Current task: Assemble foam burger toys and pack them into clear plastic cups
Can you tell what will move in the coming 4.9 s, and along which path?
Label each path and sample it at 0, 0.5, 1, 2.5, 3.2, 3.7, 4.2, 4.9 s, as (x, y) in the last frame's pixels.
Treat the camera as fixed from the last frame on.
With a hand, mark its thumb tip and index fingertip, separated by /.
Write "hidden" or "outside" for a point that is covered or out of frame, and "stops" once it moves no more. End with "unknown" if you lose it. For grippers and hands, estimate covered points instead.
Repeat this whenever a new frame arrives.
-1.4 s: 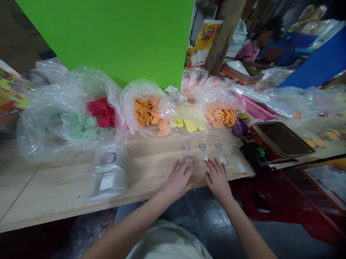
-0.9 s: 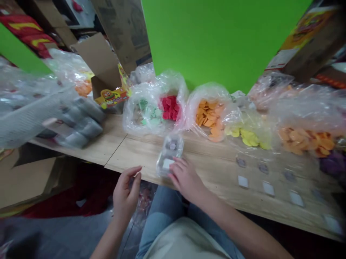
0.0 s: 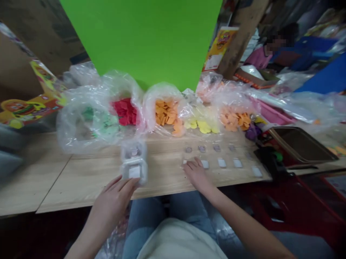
stack of clear plastic clamshell cups: (134, 163) (138, 164) (139, 165) (134, 167) (83, 178) (87, 180) stops
clear plastic clamshell cup: hidden hidden hidden hidden hidden (144, 149) (156, 161) (162, 160)
clear plastic clamshell cup: hidden hidden hidden hidden hidden (64, 179) (117, 168) (129, 164)
left hand: (137, 190)/(140, 181) (139, 180)/(128, 182) (181, 171)/(180, 171) (131, 197)/(109, 178) (52, 217)/outside (98, 172)/(83, 166) (129, 179)/(124, 166) (144, 174)/(144, 168)
right hand: (187, 169)/(184, 169) (192, 172)/(189, 167) (194, 174)/(191, 167) (142, 194)/(138, 179) (63, 198)/(71, 191) (140, 169)/(138, 171) (158, 173)/(157, 166) (157, 173)/(158, 170)

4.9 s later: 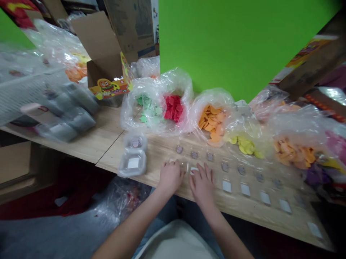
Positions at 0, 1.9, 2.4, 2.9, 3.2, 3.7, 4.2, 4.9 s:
stack of clear plastic clamshell cups: (134, 155) (134, 155) (121, 154) (135, 154) (131, 154) (129, 156) (143, 158) (174, 163)
clear plastic clamshell cup: (195, 163) (172, 159) (172, 159) (172, 159) (172, 159) (172, 159) (172, 159) hidden
clear plastic clamshell cup: (177, 158) (124, 162) (124, 162) (124, 162) (124, 162) (124, 162) hidden hidden
clear plastic clamshell cup: hidden (54, 132) (75, 148) (75, 148) (75, 148) hidden hidden (139, 148)
left hand: (180, 171)/(180, 164) (97, 156)/(99, 153) (106, 165)/(110, 158) (119, 165)/(126, 154) (116, 168)/(119, 159) (117, 164)/(120, 158) (125, 160)/(128, 156) (133, 168)/(146, 158)
right hand: (193, 175)/(192, 173) (140, 163)/(144, 155) (120, 158)/(128, 151) (138, 158)/(137, 154) (139, 158)/(138, 155) (129, 159)/(137, 154) (142, 161)/(137, 160) (165, 169)/(162, 165)

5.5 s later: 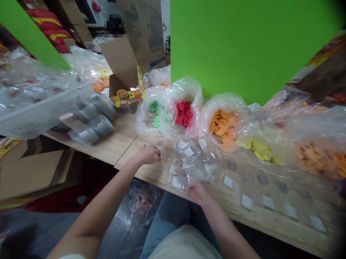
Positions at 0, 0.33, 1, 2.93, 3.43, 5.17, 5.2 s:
stack of clear plastic clamshell cups: (194, 173) (192, 182) hidden (162, 178) (178, 186) (135, 231) (132, 228)
left hand: (162, 159)/(161, 159) (165, 150)/(164, 149) (187, 145)/(188, 138) (162, 161)/(172, 161) (170, 195)/(180, 185) (128, 196)/(143, 195) (128, 196)/(141, 192)
right hand: (186, 175)/(180, 170) (188, 179)/(179, 178) unknown

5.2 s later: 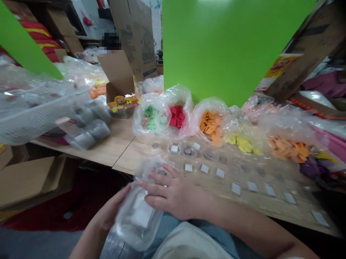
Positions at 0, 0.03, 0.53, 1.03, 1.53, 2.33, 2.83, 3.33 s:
stack of clear plastic clamshell cups: (142, 209) (139, 207) (141, 206) (127, 166) (106, 140) stops
small stack of clear plastic clamshell cups: hidden hidden hidden hidden hidden hidden (199, 144) (170, 178)
left hand: (134, 180)/(146, 181) (134, 180)/(144, 179) (130, 186)/(141, 192) (119, 165)/(124, 161) (102, 139)/(94, 136) (92, 136)/(89, 131) (159, 158)/(162, 153) (178, 161)/(183, 154)
right hand: (155, 202)/(148, 198) (155, 200)/(147, 197) (152, 198)/(147, 195) (178, 158)/(172, 149) (195, 147)/(195, 147) (177, 152)/(176, 151) (195, 146)/(193, 141) (187, 187)/(180, 181)

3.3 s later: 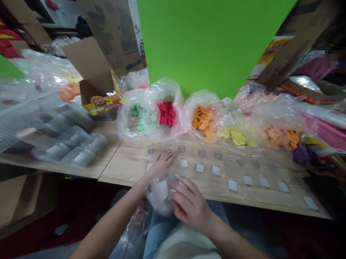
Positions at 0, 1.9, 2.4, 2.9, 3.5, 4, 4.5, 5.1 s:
clear plastic clamshell cup: (305, 194) (305, 194) (305, 194) (305, 194) (305, 194) (305, 194) (305, 194) (293, 181)
clear plastic clamshell cup: (232, 177) (232, 177) (232, 177) (232, 177) (232, 177) (232, 177) (232, 177) (221, 163)
small stack of clear plastic clamshell cups: (161, 193) (158, 186) (108, 190) (81, 192) (35, 187) (69, 144) hidden hidden
left hand: (171, 166)/(176, 158) (144, 178)/(162, 171) (101, 184)/(125, 177) (75, 186)/(85, 181) (34, 184)/(56, 171) (77, 139)/(71, 136) (153, 165)/(158, 153) (218, 180)/(224, 170)
right hand: (181, 201)/(173, 196) (196, 178)/(195, 164) (119, 215)/(118, 209) (100, 185)/(102, 175) (89, 165)/(92, 167) (86, 179)/(93, 170) (173, 204)/(164, 197) (293, 185)/(304, 183)

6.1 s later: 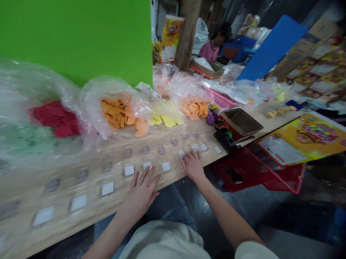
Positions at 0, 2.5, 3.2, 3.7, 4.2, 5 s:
clear plastic clamshell cup: (191, 142) (182, 141) (182, 141) (175, 145) hidden hidden
clear plastic clamshell cup: (178, 148) (178, 148) (170, 153) (169, 155) hidden hidden
clear plastic clamshell cup: (164, 159) (164, 159) (155, 165) (155, 166) hidden hidden
left hand: (155, 191)/(161, 178) (113, 184)/(112, 171) (180, 175)/(180, 157) (195, 184)/(196, 162) (137, 196)/(139, 181) (105, 97)/(114, 86)
right hand: (181, 160)/(183, 160) (199, 144)/(199, 139) (200, 145)/(199, 140) (213, 149)/(215, 146) (175, 136)/(173, 135) (133, 98)/(134, 98)

